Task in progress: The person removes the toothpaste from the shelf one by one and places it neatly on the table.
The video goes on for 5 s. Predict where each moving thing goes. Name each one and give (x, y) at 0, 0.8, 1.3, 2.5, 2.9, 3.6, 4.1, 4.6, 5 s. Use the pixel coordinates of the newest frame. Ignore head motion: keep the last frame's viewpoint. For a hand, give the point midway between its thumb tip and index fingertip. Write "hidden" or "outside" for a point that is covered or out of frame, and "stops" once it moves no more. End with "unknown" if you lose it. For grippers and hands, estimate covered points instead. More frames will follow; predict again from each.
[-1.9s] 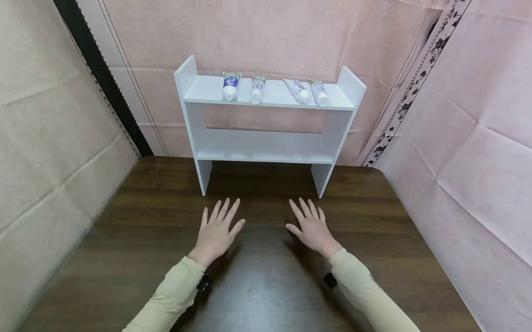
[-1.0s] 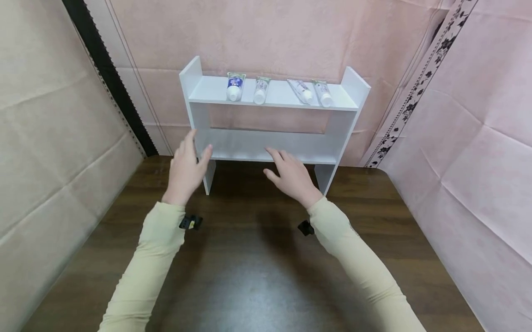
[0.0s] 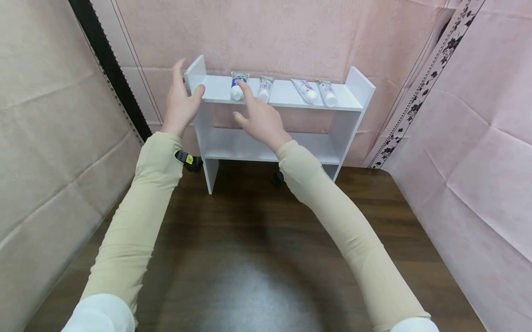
blue and green Crest toothpaste tube: (238, 86) (234, 92) (233, 94) (243, 142) (243, 183) (244, 217) (240, 225) (239, 232) (238, 232)
right hand: (234, 96) (228, 102) (228, 98) (244, 147) (243, 187) (244, 218) (235, 240) (231, 248) (231, 248)

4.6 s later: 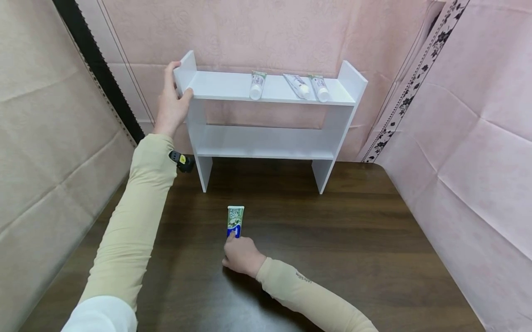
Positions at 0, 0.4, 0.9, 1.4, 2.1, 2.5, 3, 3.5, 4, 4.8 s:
white toothpaste tube with green end: (258, 86) (258, 86) (258, 86) (258, 86) (258, 86) (258, 86) (257, 89) (255, 89) (257, 92) (264, 106)
right hand: (226, 246) (227, 247) (229, 247) (241, 207) (257, 111) (254, 90) (250, 93) (253, 91) (257, 96) (263, 111)

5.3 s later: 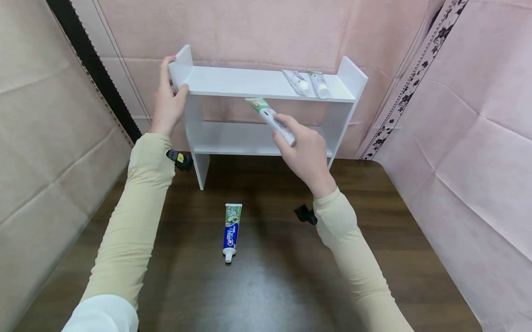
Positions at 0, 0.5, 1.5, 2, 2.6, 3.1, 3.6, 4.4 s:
white toothpaste tube with green end: (273, 121) (270, 164) (273, 211) (269, 217) (268, 222) (268, 227) stops
right hand: (273, 124) (270, 162) (278, 216) (266, 232) (263, 239) (265, 240) (266, 228) (303, 90)

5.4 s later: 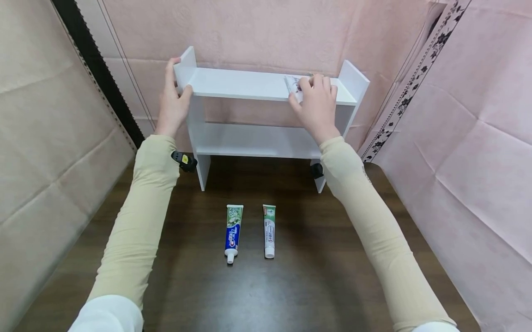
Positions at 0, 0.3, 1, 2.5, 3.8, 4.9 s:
white toothpaste tube with blue lettering: (294, 89) (291, 93) (290, 94) (300, 194) (301, 228) (302, 230)
right hand: (294, 90) (292, 95) (290, 103) (302, 196) (296, 234) (323, 122)

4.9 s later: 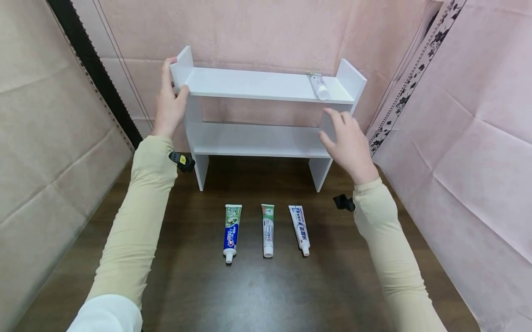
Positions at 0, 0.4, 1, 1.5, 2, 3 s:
white toothpaste tube with green end: (318, 86) (318, 86) (320, 89) (324, 102) (331, 129) (331, 218)
right hand: (321, 121) (315, 85) (323, 90) (326, 106) (334, 134) (332, 217)

